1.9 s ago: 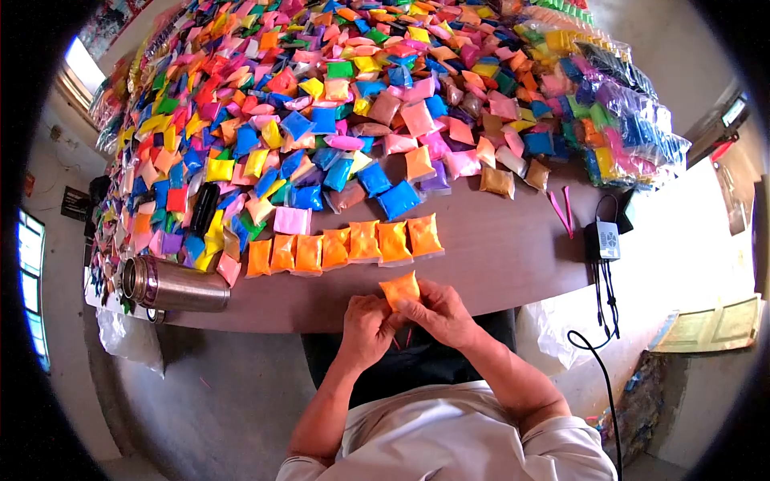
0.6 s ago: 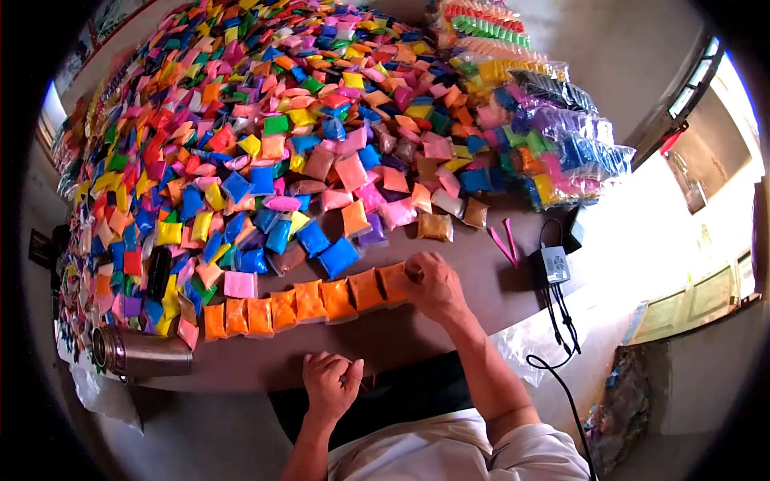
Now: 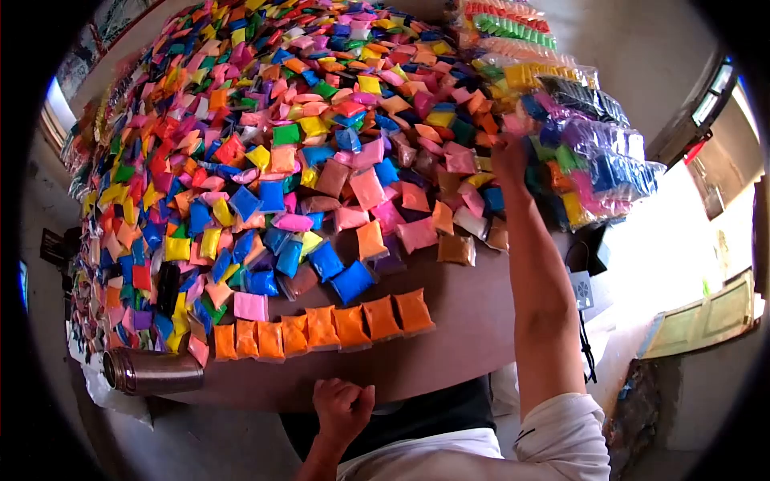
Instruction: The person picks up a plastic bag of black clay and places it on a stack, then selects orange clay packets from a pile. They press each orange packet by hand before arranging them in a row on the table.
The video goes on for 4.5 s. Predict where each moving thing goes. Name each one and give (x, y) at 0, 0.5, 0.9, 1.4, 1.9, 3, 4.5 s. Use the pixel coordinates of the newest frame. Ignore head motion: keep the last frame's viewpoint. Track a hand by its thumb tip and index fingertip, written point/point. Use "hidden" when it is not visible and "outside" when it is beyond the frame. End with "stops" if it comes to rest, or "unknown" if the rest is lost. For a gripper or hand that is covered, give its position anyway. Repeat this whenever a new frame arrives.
orange clay packet: hidden (488, 119) (493, 113) (449, 210) (376, 374) stops
left hand: (372, 384)/(359, 399) (366, 362)/(354, 385) (365, 361)/(355, 384) (362, 367)/(348, 387) (357, 385)/(354, 383) (361, 389)/(354, 385) (363, 386)/(356, 383)
right hand: (497, 137)/(498, 133) (480, 127)/(487, 119) (490, 113)/(495, 109) (451, 204)/(444, 190) (384, 378)/(364, 363) (373, 379)/(368, 367) (367, 379)/(361, 370)

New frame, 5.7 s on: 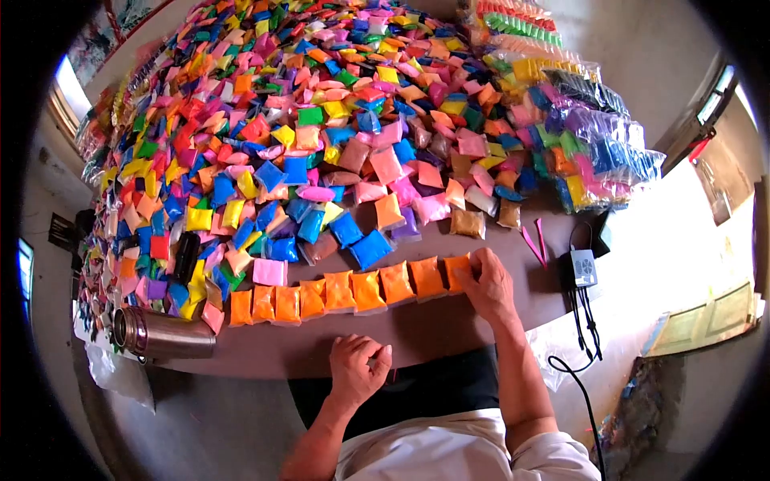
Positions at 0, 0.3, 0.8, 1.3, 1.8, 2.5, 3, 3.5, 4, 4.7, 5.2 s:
orange clay packet: hidden hidden hidden (390, 107) (388, 107) (409, 178) (389, 335) (388, 334) (389, 332) (389, 333) (502, 273)
right hand: (460, 269)/(472, 259) (469, 254)/(473, 252) (397, 108)/(395, 100) (386, 106)/(391, 111) (389, 102)/(387, 105) (422, 186)/(419, 169) (390, 341)/(384, 320) (384, 336)/(377, 330) (388, 333)/(381, 330) (389, 338)/(380, 327) (504, 265)/(509, 261)

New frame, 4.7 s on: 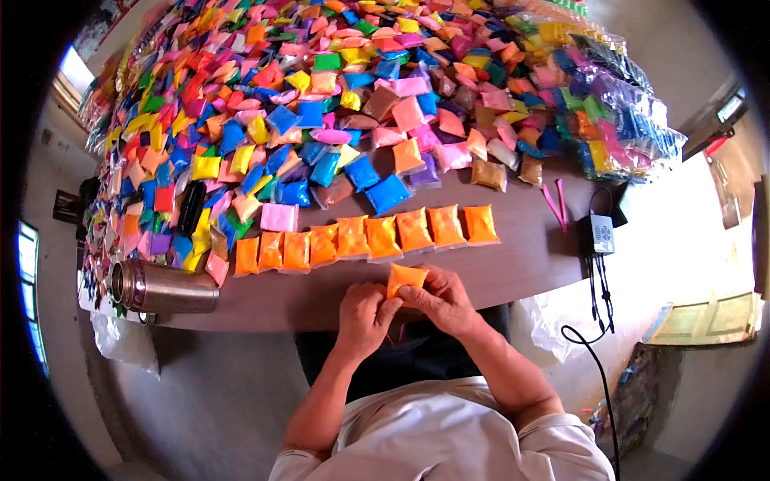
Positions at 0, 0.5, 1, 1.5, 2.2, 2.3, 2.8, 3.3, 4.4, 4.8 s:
orange clay packet: (405, 281) (525, 227) (510, 221) hidden hidden hidden (505, 218) stops
orange clay packet: hidden hidden hidden hidden (387, 103) (388, 103) (405, 137) (397, 279) (408, 284) (409, 283)
right hand: (405, 287)/(396, 276) (526, 220)/(531, 217) (512, 203)/(524, 186) (406, 108)/(423, 83) (391, 99)/(389, 88) (399, 104)/(394, 90) (424, 137)/(418, 134) (410, 296)/(412, 274) (398, 284)/(393, 275) (402, 288)/(394, 283)

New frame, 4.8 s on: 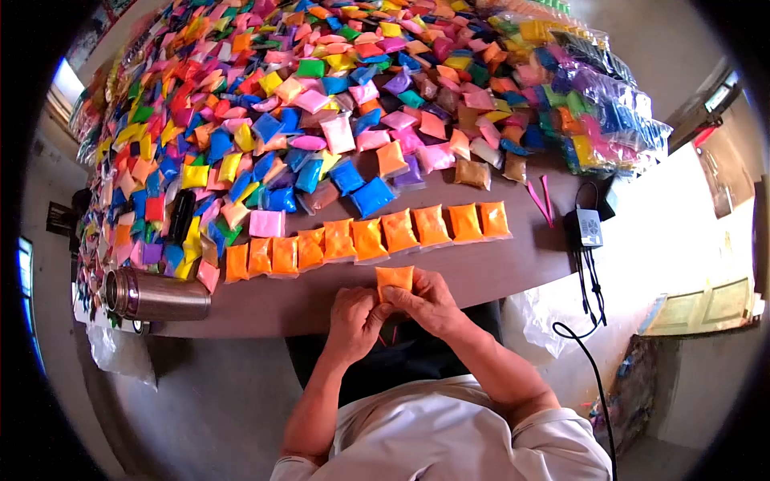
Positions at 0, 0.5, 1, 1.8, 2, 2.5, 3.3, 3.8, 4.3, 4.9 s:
orange clay packet: (395, 283) (511, 239) (523, 218) (511, 209) stops
right hand: (389, 288)/(381, 284) (509, 243)/(505, 230) (526, 215)/(532, 214) (495, 218)/(508, 206) (466, 233)/(477, 213) (422, 233)/(427, 214) (325, 255)/(318, 236) (286, 267)/(273, 245) (314, 173)/(314, 168) (375, 107)/(383, 104)

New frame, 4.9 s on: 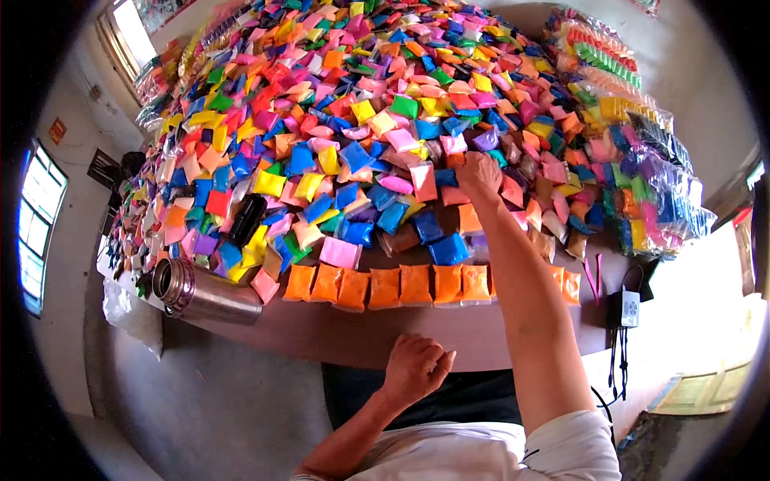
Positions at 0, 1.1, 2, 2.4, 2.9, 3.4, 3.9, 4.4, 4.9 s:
orange clay packet: (456, 160) (455, 342) (456, 340) (457, 335) (455, 339) (451, 335) (468, 339) (598, 289) (583, 284)
right hand: (461, 161)/(468, 159) (458, 347)/(450, 337) (456, 336)/(445, 327) (455, 340)/(444, 337) (460, 336)/(450, 334) (455, 339)/(444, 334) (473, 344)/(470, 328) (606, 288)/(606, 287) (590, 281)/(597, 277)

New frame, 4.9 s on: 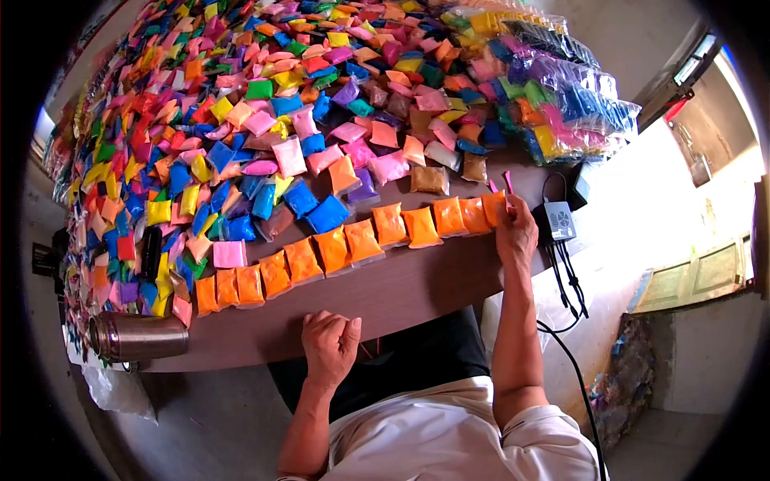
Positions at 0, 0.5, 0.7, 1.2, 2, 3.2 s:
left hand: (359, 317)/(347, 333) (358, 317)/(347, 333) (358, 317)/(347, 333) (357, 317)/(345, 334) (356, 320)/(344, 332) (356, 327)/(348, 309)
right hand: (500, 203)/(509, 197) (481, 212)/(494, 201) (465, 216)/(476, 202) (419, 224)/(426, 208) (317, 268)/(312, 247) (237, 308)/(215, 292)

